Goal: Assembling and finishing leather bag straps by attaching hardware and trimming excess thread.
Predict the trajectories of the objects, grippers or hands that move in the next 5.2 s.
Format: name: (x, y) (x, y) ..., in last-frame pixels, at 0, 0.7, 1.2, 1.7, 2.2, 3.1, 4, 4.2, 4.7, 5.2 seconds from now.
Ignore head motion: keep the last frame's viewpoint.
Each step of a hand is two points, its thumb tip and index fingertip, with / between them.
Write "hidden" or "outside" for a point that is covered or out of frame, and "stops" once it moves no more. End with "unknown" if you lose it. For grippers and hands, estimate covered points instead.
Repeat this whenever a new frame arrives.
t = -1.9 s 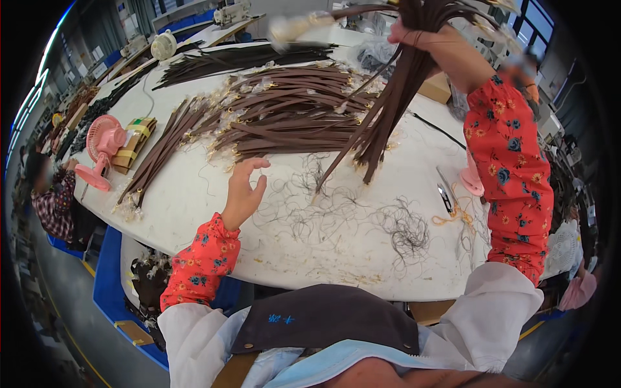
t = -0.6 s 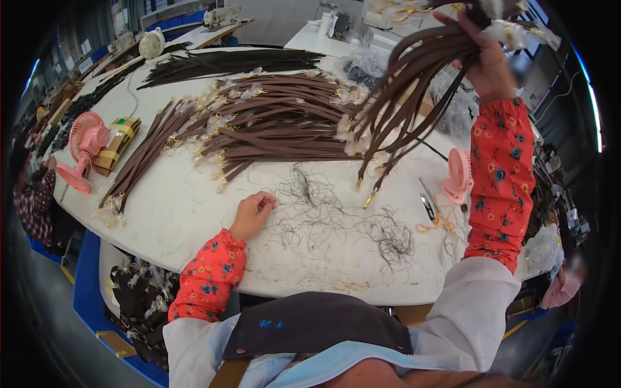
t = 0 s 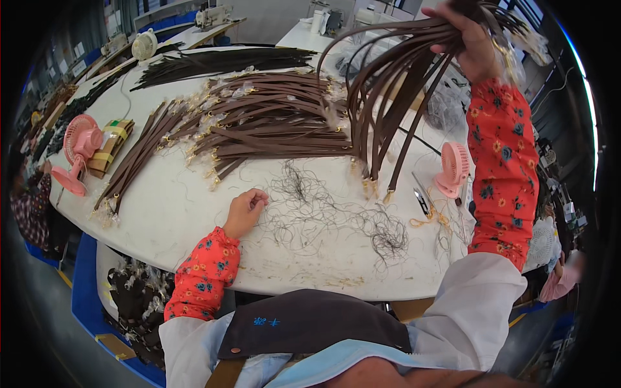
bundle of brown leather straps with gold clasps: (427, 44) (408, 35) (403, 29) (424, 45) (390, 26) (401, 46) (423, 64) (422, 69) (428, 78) (431, 85)
left hand: (260, 203)/(264, 199) (321, 204)/(301, 160) (304, 192)/(307, 198) (303, 193)/(308, 170) (365, 122)/(338, 89) (287, 194)/(291, 199) (310, 138)/(318, 131) (314, 151)/(324, 155) (284, 143)/(287, 148) (309, 157)/(308, 148)
right hand: (445, 1)/(437, 4) outside outside outside/(425, 9) outside (416, 4)/outside (462, 29)/(440, 26) (463, 34)/(442, 27) (469, 54)/(455, 40) (476, 55)/(454, 40)

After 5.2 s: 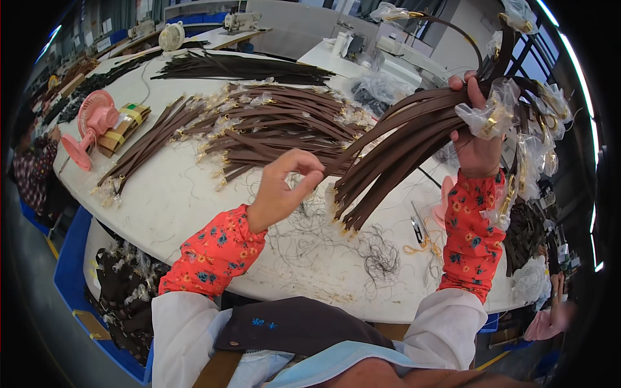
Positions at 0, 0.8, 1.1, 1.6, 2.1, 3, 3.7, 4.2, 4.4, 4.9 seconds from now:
bundle of brown leather straps with gold clasps: (437, 116) (418, 126) (414, 135) (412, 135) (426, 133) (412, 101) (328, 126) (264, 149) (251, 144) (251, 136)
left hand: (315, 171)/(315, 163) (346, 185)/(343, 183) (328, 168)/(329, 166) (299, 139)/(298, 137) (277, 77)/(296, 60) (244, 65)/(235, 50) (345, 164)/(349, 153) (275, 151)/(282, 147) (267, 140)/(274, 133) (267, 148)/(274, 126)
right hand: (481, 91)/(463, 76) (463, 99)/(447, 75) (449, 102)/(427, 84) (455, 108)/(421, 91) (420, 113)/(416, 102) (393, 69)/(391, 67) (340, 43)/(313, 75) (439, 75)/(435, 95) (445, 104)/(440, 113) (315, 187)/(309, 183)

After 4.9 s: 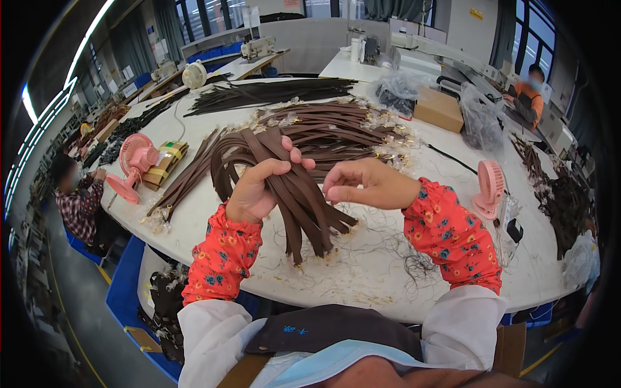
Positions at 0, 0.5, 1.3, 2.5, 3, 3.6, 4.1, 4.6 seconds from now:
bundle of brown leather straps with gold clasps: (270, 157) (265, 153) (270, 145) (241, 147) (254, 131) (279, 161) (310, 161) (303, 159)
left hand: (286, 166)/(289, 145) (292, 165)/(287, 142) (296, 147)/(292, 133) (243, 131)/(247, 124) (269, 115)/(271, 104) (277, 132)/(275, 129) (319, 142)/(317, 136) (336, 150)/(329, 140)
right hand: (333, 194)/(330, 191) (325, 196)/(321, 195) (358, 177)/(355, 180) (441, 172)/(442, 177) (345, 230)/(351, 158) (311, 221)/(305, 176) (343, 200)/(333, 175) (373, 176)/(351, 165)

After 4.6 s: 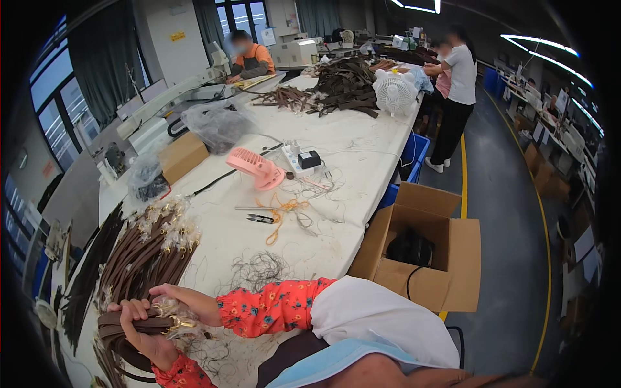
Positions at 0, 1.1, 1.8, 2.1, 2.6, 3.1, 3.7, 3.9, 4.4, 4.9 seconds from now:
bundle of brown leather straps with gold clasps: (121, 328) (115, 330) (122, 324) (115, 328) (121, 324) (128, 326) (40, 244) (67, 221) (95, 165) (78, 167)
left hand: (120, 305)/(114, 302) (104, 307)/(99, 305) (128, 297)/(120, 294) (116, 300)/(110, 297) (138, 294)/(134, 293) (148, 289)/(126, 274) (193, 339)/(193, 335) (196, 338)/(196, 334) stops
right hand: (163, 282)/(150, 290) (183, 321)/(185, 327) (171, 282)/(154, 277) (171, 277)/(157, 272) (168, 300)/(150, 257) (148, 292)/(129, 281) (58, 196)/(39, 194) (67, 178)/(38, 181) (87, 125)/(67, 132) (74, 131)/(57, 137)

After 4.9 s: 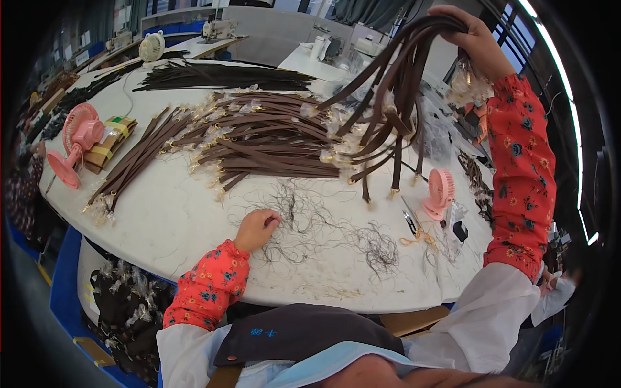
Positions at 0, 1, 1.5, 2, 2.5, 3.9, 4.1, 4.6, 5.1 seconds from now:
bundle of brown leather straps with gold clasps: (409, 48) (378, 65) (357, 75) (338, 86) (320, 93) (251, 99) (255, 100) (261, 109) (261, 106)
left hand: (275, 221)/(277, 218) (272, 200)/(272, 186) (329, 191)/(298, 127) (362, 135)/(352, 74) (339, 59)/(337, 66) (261, 64)/(262, 62) (267, 72)/(267, 71) (278, 75)/(276, 81) (282, 84)/(273, 86)
right hand: (440, 38)/(424, 16) (427, 53)/(406, 34) (412, 57)/(390, 37) (375, 62)/(335, 20) (363, 56)/(353, 9) (335, 211)/(331, 214) (370, 198)/(360, 208) (361, 204)/(353, 214) (363, 203)/(357, 197)

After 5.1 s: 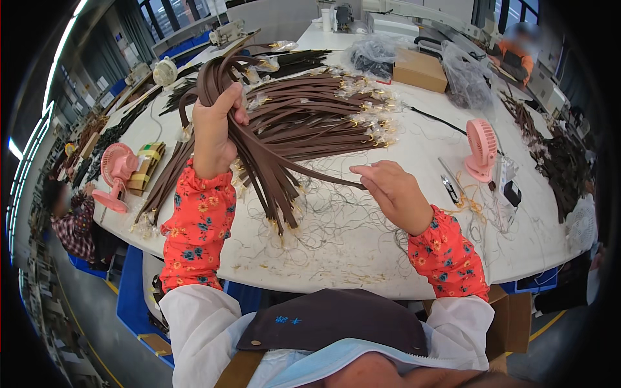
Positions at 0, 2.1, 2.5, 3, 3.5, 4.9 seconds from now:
bundle of brown leather straps with gold clasps: (228, 112) (185, 105) (202, 107) (210, 112) (214, 121) (233, 137)
left hand: (239, 84)/(233, 89) (172, 66)/(169, 79) (194, 67)/(193, 80) (209, 73)/(203, 85) (215, 86)/(214, 92) (235, 105)/(234, 111)
right hand: (366, 181)/(359, 175) (339, 222)/(329, 213) (303, 188)/(304, 169) (288, 182)/(285, 173) (301, 203)/(299, 193) (346, 180)/(340, 192)

